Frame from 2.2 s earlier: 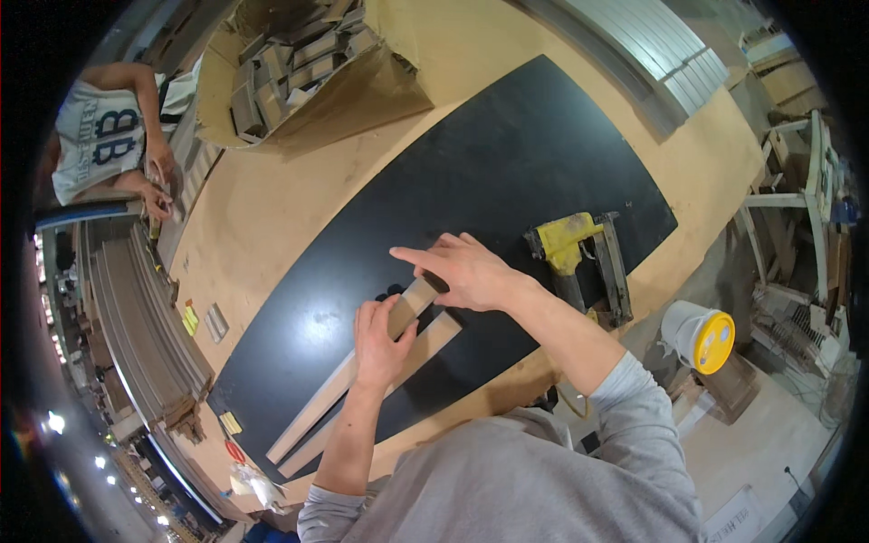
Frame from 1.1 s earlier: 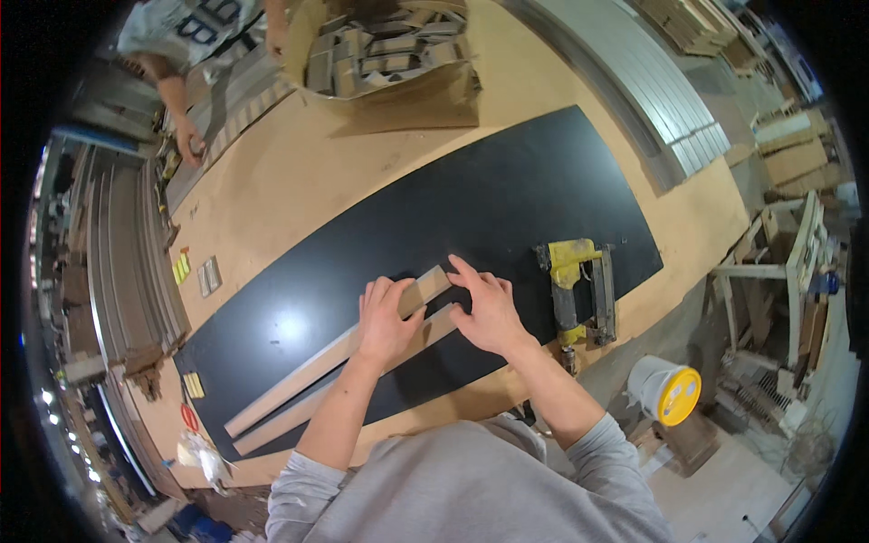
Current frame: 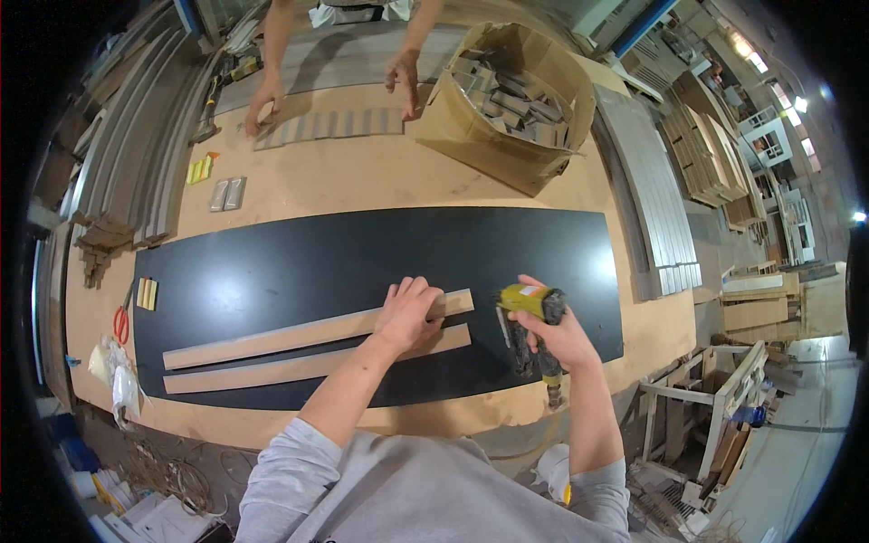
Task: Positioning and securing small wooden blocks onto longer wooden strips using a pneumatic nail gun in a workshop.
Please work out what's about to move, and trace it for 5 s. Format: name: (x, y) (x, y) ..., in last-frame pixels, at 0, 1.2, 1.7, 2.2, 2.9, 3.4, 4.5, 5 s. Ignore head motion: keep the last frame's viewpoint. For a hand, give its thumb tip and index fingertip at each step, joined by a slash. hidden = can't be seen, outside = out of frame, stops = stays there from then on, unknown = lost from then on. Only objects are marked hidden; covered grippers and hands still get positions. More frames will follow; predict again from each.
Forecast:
yellow pneumatic nail gun: (531, 326) (510, 324) (511, 321) (475, 316) (474, 320) (512, 300) (550, 315) (550, 315)
left hand: (437, 322)/(439, 297) (436, 326)/(441, 299) (435, 324)/(440, 295) (431, 324)/(427, 298) (431, 324)/(428, 298) (430, 323)/(428, 296) (272, 236)/(258, 227) (225, 214)/(211, 213)
right hand: (517, 319)/(522, 277) (491, 329)/(492, 287) (491, 324)/(498, 276) (456, 327)/(458, 278) (454, 337)/(460, 283) (498, 314)/(523, 265) (502, 359)/(519, 335) (510, 364)/(524, 344)

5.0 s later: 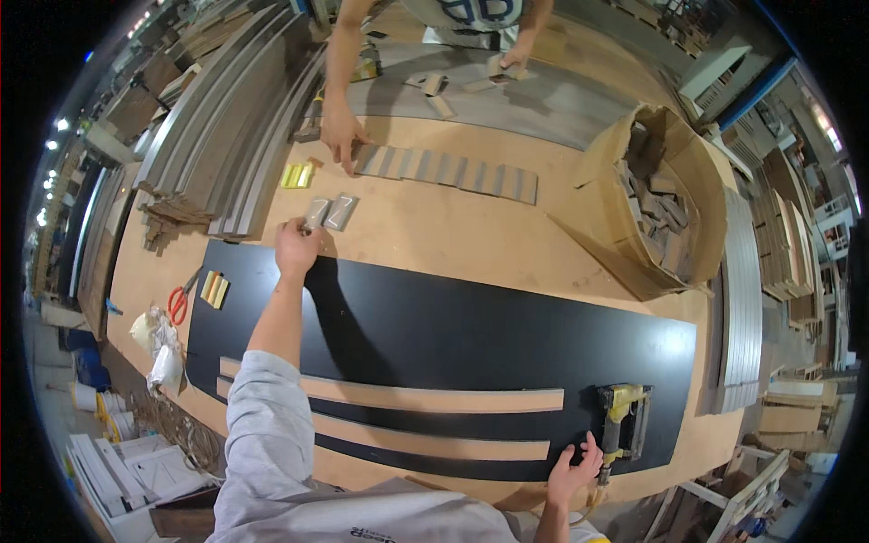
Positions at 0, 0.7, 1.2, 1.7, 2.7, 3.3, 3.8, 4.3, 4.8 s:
long wooden strip: (380, 438) (380, 438) (384, 444) (391, 453) (397, 442) (396, 438) (397, 436) (401, 437) (407, 437)
small wooden block: (315, 213) (509, 330) (506, 320) (538, 441) (539, 452) (540, 449) (539, 448) (538, 451) (548, 449)
left hand: (317, 229)/(301, 222) (484, 370)/(476, 348) (488, 429)/(495, 407) (520, 413)/(522, 412) (501, 461)/(512, 435) (497, 455)/(512, 433) (494, 454)/(507, 432) (494, 453)/(509, 431) (505, 452)/(520, 432)
right hand: (570, 450)/(589, 435) (540, 380)/(561, 356) (501, 340)/(531, 297) (540, 452)/(567, 420) (535, 459)/(556, 425) (527, 458)/(549, 417) (526, 460)/(548, 417) (525, 459)/(548, 417) (536, 460)/(555, 417)

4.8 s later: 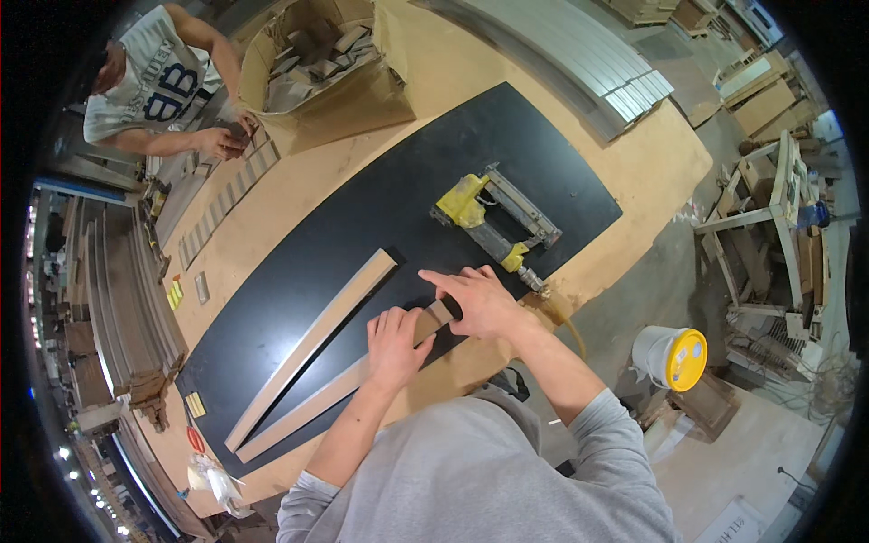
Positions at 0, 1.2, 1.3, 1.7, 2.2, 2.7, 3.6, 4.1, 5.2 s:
yellow pneumatic nail gun: (493, 217) (493, 217) (493, 217) (493, 217) (493, 217) (489, 209) (475, 309) (480, 322) (436, 338)
left hand: (429, 339)/(419, 312) (413, 348)/(399, 322) (413, 347)/(399, 321) (429, 338)/(418, 309) (434, 339)/(423, 313) (441, 336)/(429, 312) (445, 333)/(434, 310) (444, 333)/(433, 313) (433, 340)/(415, 320)
right hand: (461, 324)/(425, 275) (453, 331)/(450, 297) (453, 329)/(451, 294) (458, 328)/(456, 290) (462, 335)/(457, 297) (472, 230)/(477, 178) (470, 323)/(446, 281) (474, 341)/(458, 296) (436, 358)/(421, 311)

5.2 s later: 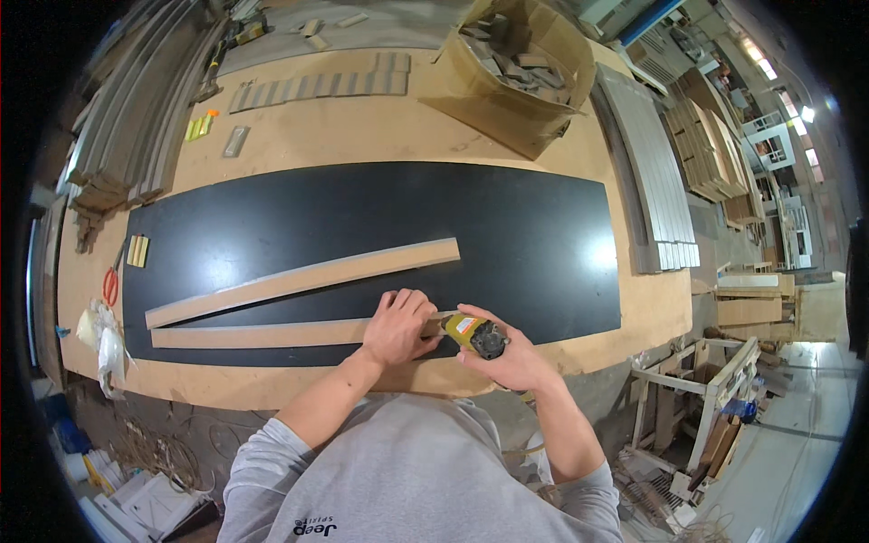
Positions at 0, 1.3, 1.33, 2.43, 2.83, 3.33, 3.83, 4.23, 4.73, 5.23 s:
long wooden strip: (312, 333) (313, 333) (314, 332) (291, 343) (273, 346) (274, 342) (285, 352) (275, 341) (283, 333) (284, 324)
yellow pneumatic nail gun: (479, 341) (518, 291) (517, 288) (544, 295) stops
small wooden block: hidden hidden hidden (444, 330) (409, 321) (420, 314) hidden hidden hidden hidden
left hand: (435, 339)/(434, 313) (434, 338)/(433, 309) (433, 338)/(433, 308) (394, 339)/(387, 327) (339, 321)/(334, 317) (379, 334)/(377, 324) (295, 361)/(294, 346) (276, 359)/(269, 336) (267, 352)/(252, 327) (267, 345)/(253, 318)
right hand: (462, 357)/(462, 310) (501, 314)/(528, 268) (506, 307)/(535, 265) (454, 340)/(461, 310) (419, 336)/(439, 317) (439, 314)/(460, 297) (453, 303)/(456, 293) (439, 320)/(452, 292) (463, 318)/(477, 283) (465, 313)/(481, 278)

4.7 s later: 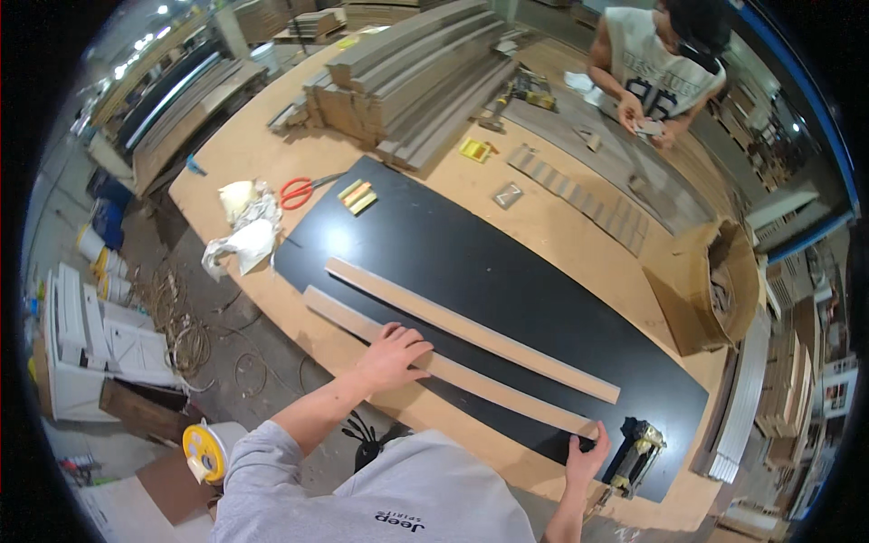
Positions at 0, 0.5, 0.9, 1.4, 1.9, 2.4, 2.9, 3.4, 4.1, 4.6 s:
long wooden strip: (468, 330) (468, 330) (473, 331) (481, 322) (588, 309) (654, 342) (631, 351) (644, 356) stops
long wooden strip: (443, 368) (446, 361) (464, 366) (453, 370) (515, 449) (689, 498) (758, 443) (757, 397) (755, 403) (755, 411)
small wooden block: hidden hidden hidden hidden hidden (760, 371) (718, 351) (717, 352) (712, 358) (713, 358)
left hand: (424, 375)/(429, 348) (429, 369)/(435, 342) (415, 330)/(421, 301) (434, 327)/(443, 301) (487, 333)/(497, 315) (596, 391)/(589, 393) (613, 419)/(597, 424) (635, 435)/(623, 446) (630, 431)/(617, 433) (630, 422)/(618, 422)
right hand: (574, 441)/(601, 422) (577, 438)/(604, 419) (564, 426)/(593, 411) (524, 427)/(547, 408) (527, 521)/(547, 516) outside (709, 503)/(712, 508) (738, 450)/(741, 453) (729, 462)/(734, 462) (719, 480)/(730, 475)

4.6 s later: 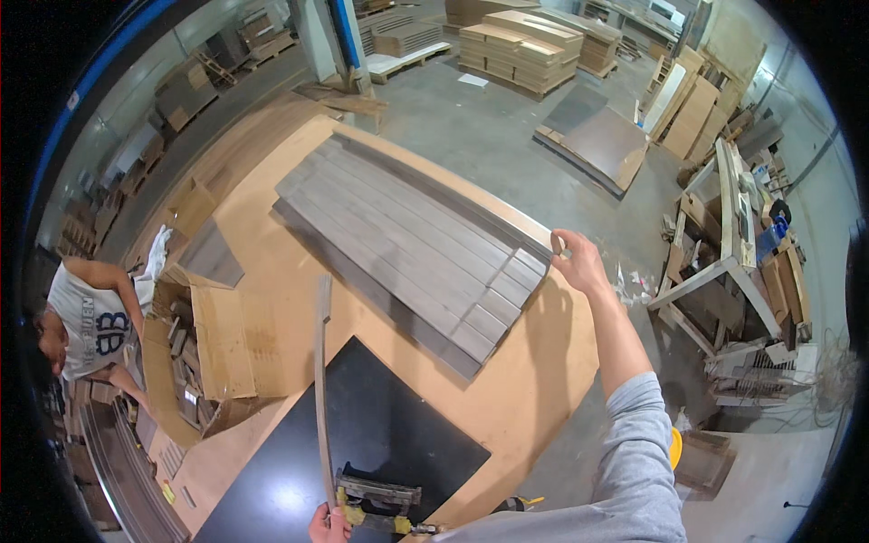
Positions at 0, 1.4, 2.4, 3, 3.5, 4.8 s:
long wooden strip: (322, 387) (330, 272) (439, 177) (448, 190) stops
small wooden block: (326, 297) (190, 159) hidden hidden hidden hidden
left hand: (332, 506)/(339, 506) (322, 340)/(375, 336) (419, 416)/(384, 383) unknown
right hand: (552, 261)/(555, 233) (456, 439)/(451, 425) (521, 247)/(529, 225) (543, 274)/(559, 246) (540, 270)/(557, 224) (585, 227)/(579, 227)

